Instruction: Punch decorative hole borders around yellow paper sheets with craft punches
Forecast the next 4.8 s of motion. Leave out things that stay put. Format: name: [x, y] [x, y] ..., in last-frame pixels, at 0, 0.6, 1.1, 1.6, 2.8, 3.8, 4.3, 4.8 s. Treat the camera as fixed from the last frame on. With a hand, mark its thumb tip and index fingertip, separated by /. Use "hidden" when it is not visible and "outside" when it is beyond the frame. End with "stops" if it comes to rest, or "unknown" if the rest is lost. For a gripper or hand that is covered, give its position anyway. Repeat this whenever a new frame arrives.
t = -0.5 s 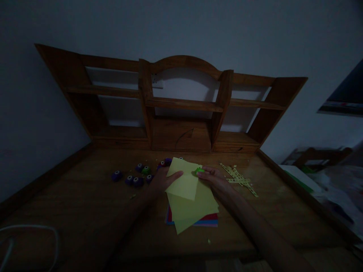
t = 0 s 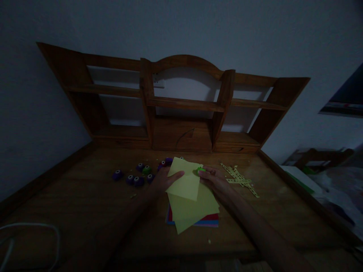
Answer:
green craft punch: [201, 172] [202, 171] [201, 171] [205, 165] [203, 167] [200, 171] stops
right hand: [199, 174]/[197, 170] [200, 172]/[201, 169] [198, 174]/[199, 170] [207, 165]/[206, 165] [206, 166]/[201, 165] [198, 174]/[197, 170] [197, 175]/[196, 171] [198, 175]/[198, 173]

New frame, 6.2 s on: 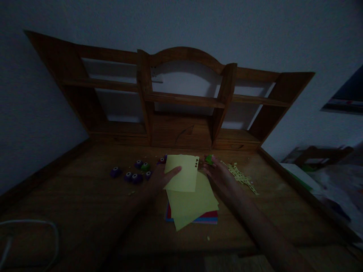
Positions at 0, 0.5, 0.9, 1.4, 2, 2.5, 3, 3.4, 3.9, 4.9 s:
green craft punch: [209, 159] [202, 163] [200, 164] [200, 164] [200, 164] [198, 170] stops
right hand: [213, 159]/[208, 159] [206, 163]/[200, 161] [203, 165]/[198, 163] [204, 164]/[199, 162] [203, 165]/[198, 162] [196, 173]/[194, 169] stops

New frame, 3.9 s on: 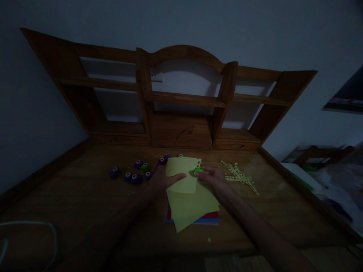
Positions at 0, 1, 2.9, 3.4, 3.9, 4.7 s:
small yellow paper sheet: [183, 175] [182, 176] [182, 173] [176, 165] [131, 144] [121, 142]
green craft punch: [199, 171] [198, 172] [213, 161] [199, 157] [186, 153] hidden
left hand: [184, 175]/[180, 167] [184, 174]/[181, 169] [183, 170]/[180, 164] [175, 163]/[175, 161] [139, 146]/[140, 142] [128, 144]/[127, 144]
right hand: [196, 174]/[194, 171] [195, 175]/[193, 170] [216, 155]/[210, 160] unknown

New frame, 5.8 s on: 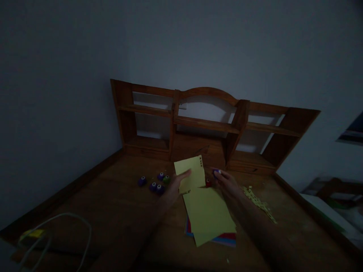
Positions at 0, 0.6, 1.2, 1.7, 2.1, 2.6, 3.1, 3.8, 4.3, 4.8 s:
small yellow paper sheet: [191, 174] [200, 187] stops
purple craft punch: [217, 173] [222, 177] [218, 180] [217, 180] [216, 182] [215, 183] [215, 185] stops
left hand: [191, 171]/[193, 170] [201, 182]/[198, 181] [201, 181]/[196, 179] [200, 181]/[196, 181] [200, 181]/[196, 180] [200, 180]/[196, 180] [201, 182]/[198, 182] stops
right hand: [216, 173]/[213, 170] [225, 178]/[220, 173] [220, 182]/[217, 179] [219, 183]/[216, 180] [217, 184]/[214, 181] [215, 187]/[213, 182] [213, 191]/[212, 183] stops

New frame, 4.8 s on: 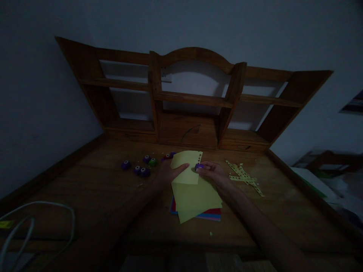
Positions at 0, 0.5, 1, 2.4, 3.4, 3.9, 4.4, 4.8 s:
purple craft punch: [199, 167] [200, 166] [200, 166] [200, 165] [199, 166] [200, 167] [201, 163] [203, 160]
right hand: [198, 171]/[197, 165] [198, 169]/[198, 164] [198, 170]/[198, 164] [198, 169]/[198, 164] [197, 169]/[197, 165] [197, 169]/[198, 165] [200, 166]/[199, 162] [207, 160]/[204, 159]

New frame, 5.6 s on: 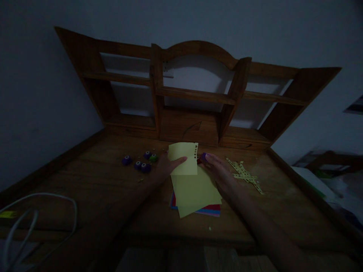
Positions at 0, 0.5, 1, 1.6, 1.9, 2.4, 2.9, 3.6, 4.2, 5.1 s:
purple craft punch: [204, 157] [203, 157] [199, 159] [198, 162] [198, 163] [199, 162] [199, 162] [198, 164] [198, 163] [205, 157]
right hand: [207, 158]/[204, 155] [206, 157]/[202, 155] [202, 160]/[199, 157] [197, 165]/[196, 162] [196, 166]/[196, 161] [197, 166]/[196, 161] [197, 165]/[197, 161] [196, 165]/[197, 162] [197, 164]/[197, 162] [208, 153]/[204, 156]

